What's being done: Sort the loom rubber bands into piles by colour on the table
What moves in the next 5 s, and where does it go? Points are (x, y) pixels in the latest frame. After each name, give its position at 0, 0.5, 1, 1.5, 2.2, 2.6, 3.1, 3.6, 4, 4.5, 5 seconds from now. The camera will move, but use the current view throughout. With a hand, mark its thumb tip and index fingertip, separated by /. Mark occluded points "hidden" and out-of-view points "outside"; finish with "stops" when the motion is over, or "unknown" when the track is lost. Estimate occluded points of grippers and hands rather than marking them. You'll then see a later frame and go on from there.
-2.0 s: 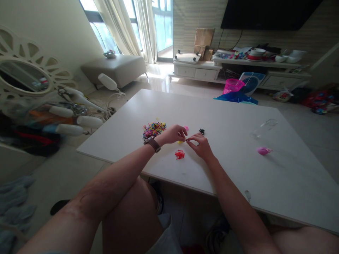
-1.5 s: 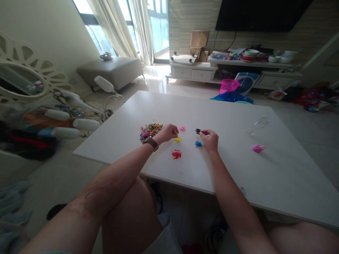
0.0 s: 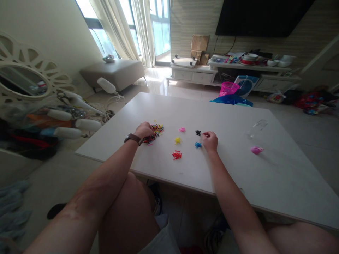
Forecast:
small bunch of mixed loom bands: hidden hidden hidden hidden (157, 137) (164, 137) (178, 141) (181, 142) (181, 140) (177, 136) (177, 137)
red loom band: hidden hidden hidden hidden hidden hidden hidden (181, 142) (182, 142) (176, 150) (176, 150)
left hand: (154, 136)/(153, 134) (155, 133)/(153, 133) (155, 132)/(154, 132) (156, 136)/(155, 135) (157, 138)/(157, 136) (165, 138)/(164, 137) (178, 142)/(177, 141) (181, 144)/(182, 142) (182, 140)/(181, 140) (178, 137)/(178, 137) (178, 138)/(178, 138)
right hand: (204, 135)/(203, 135) (204, 135)/(202, 136) (204, 135)/(202, 136) (203, 135)/(202, 136) (203, 136)/(202, 136) (205, 134)/(204, 134) (181, 142)/(180, 140) (181, 142)/(181, 142) (181, 141)/(183, 140) (176, 149)/(177, 147) (177, 148)/(176, 151)

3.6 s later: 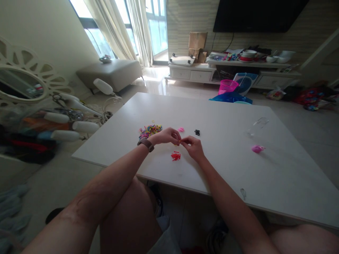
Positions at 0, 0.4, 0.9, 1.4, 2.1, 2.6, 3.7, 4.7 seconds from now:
red loom band: (180, 143) (181, 142) (176, 151) (175, 150) hidden hidden hidden hidden
left hand: (180, 144)/(181, 142) (181, 141)/(180, 141) (177, 137)/(177, 137) (177, 138)/(177, 139) (179, 139)/(179, 140) (180, 138)/(179, 140) (178, 136)/(179, 134) (181, 138)/(181, 138)
right hand: (180, 142)/(180, 142) (180, 141)/(182, 140) (175, 150)/(176, 148) (176, 148)/(175, 151) (181, 141)/(181, 141) (183, 140)/(183, 140) stops

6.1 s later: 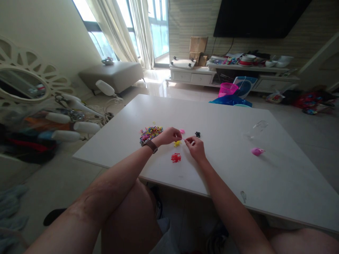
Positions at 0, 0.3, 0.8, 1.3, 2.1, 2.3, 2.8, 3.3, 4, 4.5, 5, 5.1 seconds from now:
left hand: (181, 139)/(180, 140) (181, 140)/(181, 140) (181, 140)/(180, 140) (176, 134)/(176, 135) (175, 129)/(176, 130) (162, 128)/(162, 127) (158, 132)/(157, 131) (156, 129)/(156, 129) (159, 130)/(160, 127) (159, 130)/(160, 129) (157, 128)/(158, 128) (157, 127)/(158, 127)

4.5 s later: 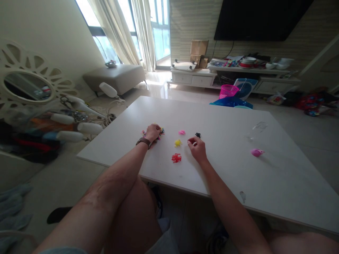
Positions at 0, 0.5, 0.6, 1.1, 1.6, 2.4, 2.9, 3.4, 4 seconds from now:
pink loom band: hidden hidden hidden (162, 130) (170, 131) (181, 131) (183, 133) hidden hidden
yellow loom band: hidden hidden hidden hidden hidden hidden hidden (187, 139) (181, 142)
left hand: (160, 131)/(161, 130) (158, 129)/(159, 129) (158, 128)/(159, 128) (162, 128)/(163, 128) (169, 130)/(171, 130) (182, 130)/(182, 129) (184, 132)/(185, 129) (186, 140)/(187, 138) (178, 136)/(181, 136)
right hand: (189, 142)/(188, 142) (189, 142)/(188, 142) (189, 142)/(188, 142) (189, 142)/(188, 143) (188, 142)/(188, 143) (189, 142)/(188, 143) (189, 141)/(189, 142) (189, 139)/(188, 139) (182, 143)/(181, 144)

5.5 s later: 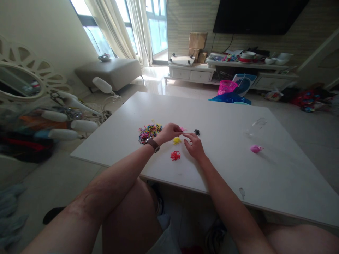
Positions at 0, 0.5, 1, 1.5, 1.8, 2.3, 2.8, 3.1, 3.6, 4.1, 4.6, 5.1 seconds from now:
small bunch of mixed loom bands: hidden hidden hidden hidden hidden hidden hidden hidden (157, 129) (163, 132) (184, 139) (185, 139)
left hand: (182, 133)/(181, 134) (179, 139)/(181, 136) (175, 136)/(176, 134) (158, 135)/(160, 132) (159, 133)/(158, 133) (156, 134)/(158, 132) (156, 134)/(158, 133) (157, 133)/(158, 133) (159, 129)/(157, 129) (164, 132)/(163, 130) (184, 140)/(182, 139) (185, 142)/(184, 140)
right hand: (186, 140)/(182, 135) (200, 136)/(199, 134) (200, 136)/(199, 135) (201, 136)/(200, 134) (201, 136)/(200, 134) (200, 136)/(199, 135) (200, 136)/(199, 136) (200, 136)/(198, 136) (200, 136)/(198, 136) (199, 136)/(197, 136) (187, 139)/(187, 138) (186, 139)/(185, 139)

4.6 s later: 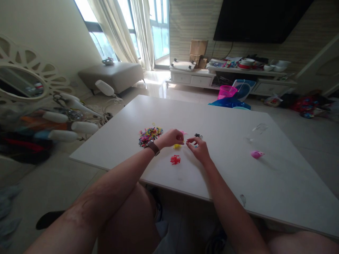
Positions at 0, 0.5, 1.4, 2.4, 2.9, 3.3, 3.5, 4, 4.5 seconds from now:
small bunch of mixed loom bands: (184, 143) (185, 144) (185, 142) (183, 142) (181, 138) (179, 134) (180, 134) (185, 140) hidden
left hand: (184, 144)/(182, 143) (185, 146)/(184, 144) (184, 145)/(184, 142) (183, 144)/(184, 142) (180, 141)/(181, 140) (177, 137)/(179, 136) (178, 137)/(180, 136) (183, 142)/(184, 139) (179, 142)/(182, 143)
right hand: (188, 143)/(187, 142) (187, 143)/(186, 143) (187, 144)/(186, 144) (197, 138)/(196, 138) (198, 139)/(198, 139) (183, 145)/(181, 146) (182, 145)/(180, 143) (186, 141)/(185, 140) (203, 139)/(202, 139)

